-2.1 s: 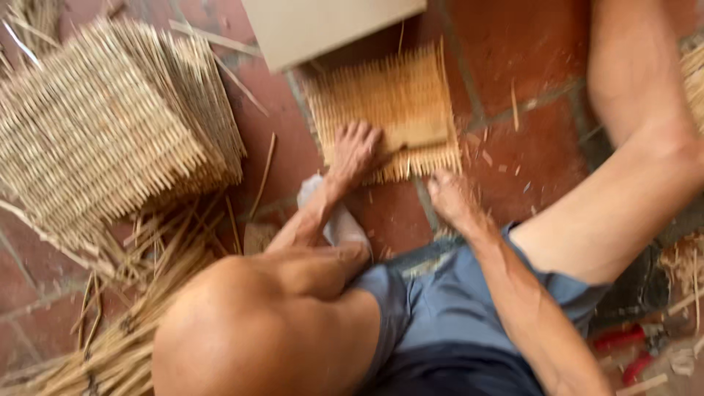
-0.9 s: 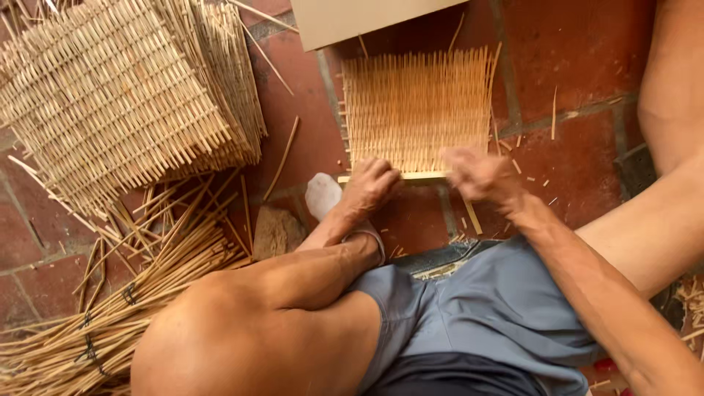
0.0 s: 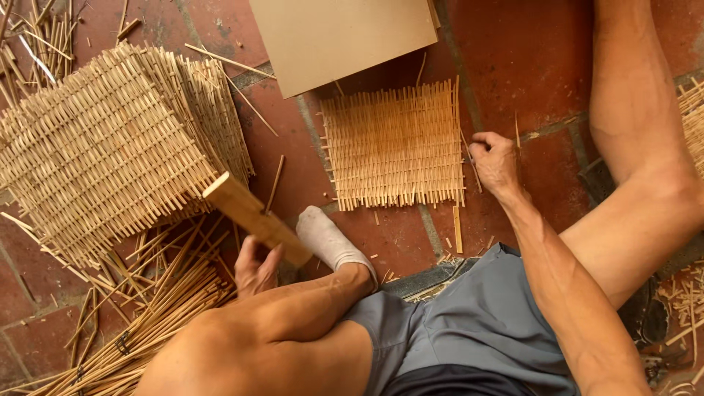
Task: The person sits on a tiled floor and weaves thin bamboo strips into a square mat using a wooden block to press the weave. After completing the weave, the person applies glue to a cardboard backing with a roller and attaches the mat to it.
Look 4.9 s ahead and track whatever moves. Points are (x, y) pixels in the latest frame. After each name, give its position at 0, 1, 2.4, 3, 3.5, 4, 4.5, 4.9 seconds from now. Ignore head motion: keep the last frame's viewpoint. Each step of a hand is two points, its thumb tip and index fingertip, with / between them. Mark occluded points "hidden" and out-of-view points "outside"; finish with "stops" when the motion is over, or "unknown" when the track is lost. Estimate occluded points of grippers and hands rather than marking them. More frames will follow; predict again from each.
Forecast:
flat wooden block: (257, 219) (294, 238) stops
left hand: (291, 249)/(286, 248) (364, 175)/(329, 138) (362, 210)/(341, 182) (369, 215)/(347, 186) (367, 214)/(349, 185) (366, 213)/(349, 185) (367, 213)/(350, 185) (370, 210)/(353, 184)
right hand: (477, 147)/(476, 136) (465, 159)/(469, 139) outside outside outside outside outside outside

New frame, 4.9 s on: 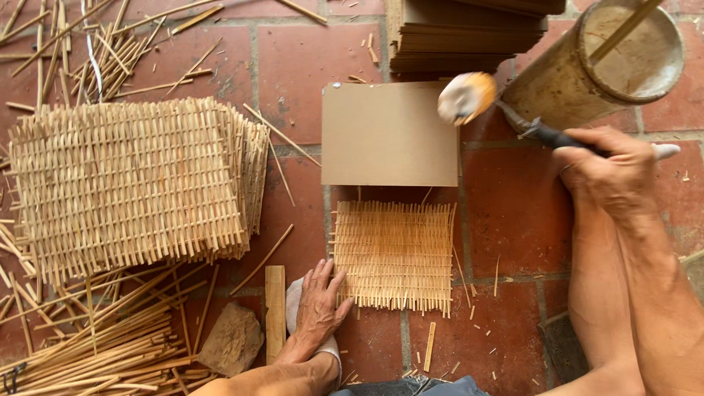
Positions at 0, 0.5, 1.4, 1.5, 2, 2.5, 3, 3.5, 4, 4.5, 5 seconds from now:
glue roller with black handle: (517, 121) (412, 120) (390, 121) (381, 121) (462, 101) (436, 77) (460, 83) (430, 104) (443, 133) (434, 150) (453, 160)
right hand: (564, 153)/(569, 141) (450, 134)/(449, 114) (424, 125)/(422, 107) (411, 126)/(414, 106) (496, 114)/(498, 97) (470, 79)/(469, 56) (496, 92)/(498, 73) (468, 109)/(464, 89) (482, 138)/(481, 122) (475, 156)/(472, 139) (492, 171)/(496, 153)

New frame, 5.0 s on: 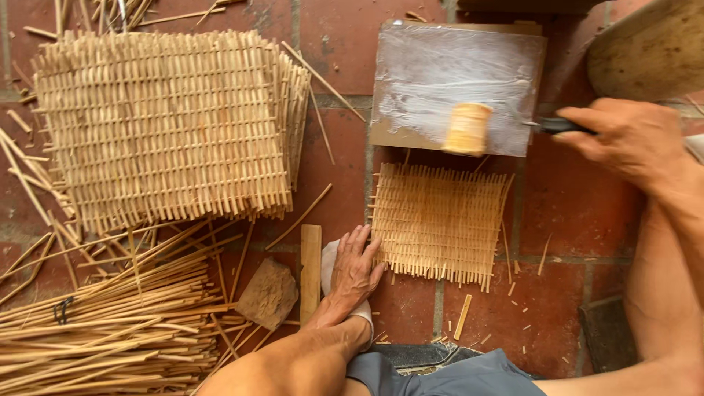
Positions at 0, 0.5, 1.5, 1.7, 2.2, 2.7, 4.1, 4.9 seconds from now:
glue roller with black handle: (517, 123) (493, 130) (479, 137) (588, 152) (583, 160) (406, 88) (504, 25) (663, 77)
right hand: (564, 140)/(572, 119) (543, 144)/(546, 121) (518, 148)/(520, 128) (624, 174)/(637, 155) (608, 188)/(615, 175) (451, 105)/(453, 90) (559, 41)/(573, 24) (683, 88)/outside

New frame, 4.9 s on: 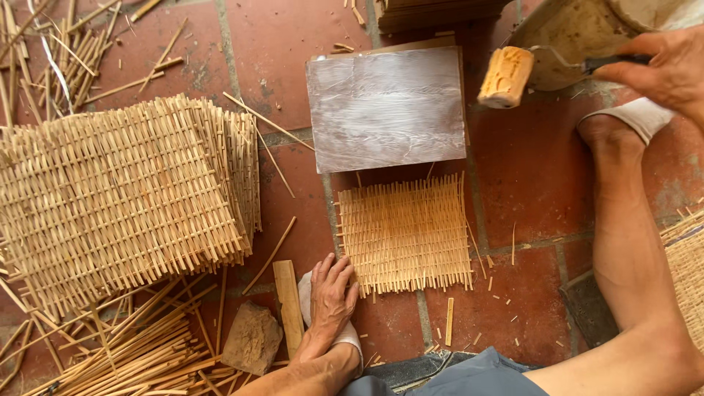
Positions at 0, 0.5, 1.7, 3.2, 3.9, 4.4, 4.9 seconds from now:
small woven bamboo mat: (405, 235) (405, 235) (405, 235) (437, 251) (416, 205) (378, 108) (377, 109)
glue roller with black handle: (559, 66) (356, 123) (655, 104) stops
left hand: (355, 283)/(350, 266) (351, 270)/(347, 258) (348, 272)/(345, 258) (357, 242)/(367, 242) (299, 187)/(301, 182) (300, 125)/(298, 122) (301, 130)/(298, 125)
right hand: (594, 67)/(615, 50) (383, 124)/(398, 117) (609, 158)/(665, 141) (512, 270)/(514, 266) (521, 215)/(520, 194) (455, 114)/(451, 102) (449, 113)/(447, 106)

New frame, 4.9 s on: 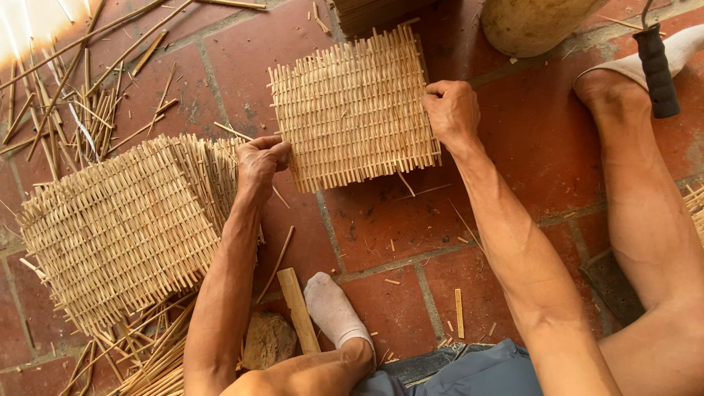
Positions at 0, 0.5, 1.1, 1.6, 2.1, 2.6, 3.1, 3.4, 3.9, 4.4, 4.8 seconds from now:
small woven bamboo mat: (354, 110) (357, 109) (362, 131) (385, 186) (390, 186) (391, 193) (397, 203) (402, 203) (404, 197) (402, 191) (418, 186)
cardboard backing sheet: hidden hidden hidden hidden hidden hidden hidden hidden hidden (314, 192) (370, 221)
left hand: (286, 143)/(284, 139) (289, 141)/(287, 139) (294, 162)/(297, 162) (322, 220)/(323, 217) (323, 216)/(324, 214) (324, 225)/(325, 221) (324, 230)/(325, 226) (329, 232)/(329, 229) (328, 223)/(329, 221) (321, 215)/(324, 212) (345, 212)/(355, 204)
right hand: (428, 99)/(426, 93) (431, 97)/(430, 86) (437, 115)/(434, 110) (459, 174)/(462, 167) (453, 179)/(463, 162) (458, 179)/(467, 172) (459, 197)/(464, 190) (465, 198)/(469, 193) (471, 187)/(482, 178) (481, 180)/(486, 178) (491, 178)/(490, 180)

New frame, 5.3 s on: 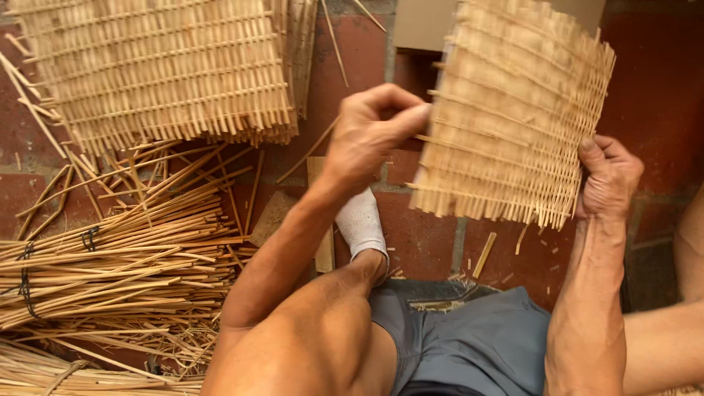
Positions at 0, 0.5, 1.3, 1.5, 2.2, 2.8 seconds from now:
small woven bamboo mat: (512, 116) (517, 127) (508, 146) (505, 149) (497, 147) (497, 143)
cardboard backing sheet: (439, 82) (507, 91) (664, 110) (654, 120) (633, 123) hidden
left hand: (426, 104)/(431, 104) (384, 123)/(385, 109) (379, 133)/(382, 118) (376, 146)/(379, 118) (370, 147)/(367, 117) (373, 146)/(370, 107)
right hand: (585, 139)/(584, 137) (636, 145)/(641, 154) (649, 203)/(658, 177) (627, 210)/(643, 185) (615, 195)/(624, 181) (607, 206)/(618, 197)

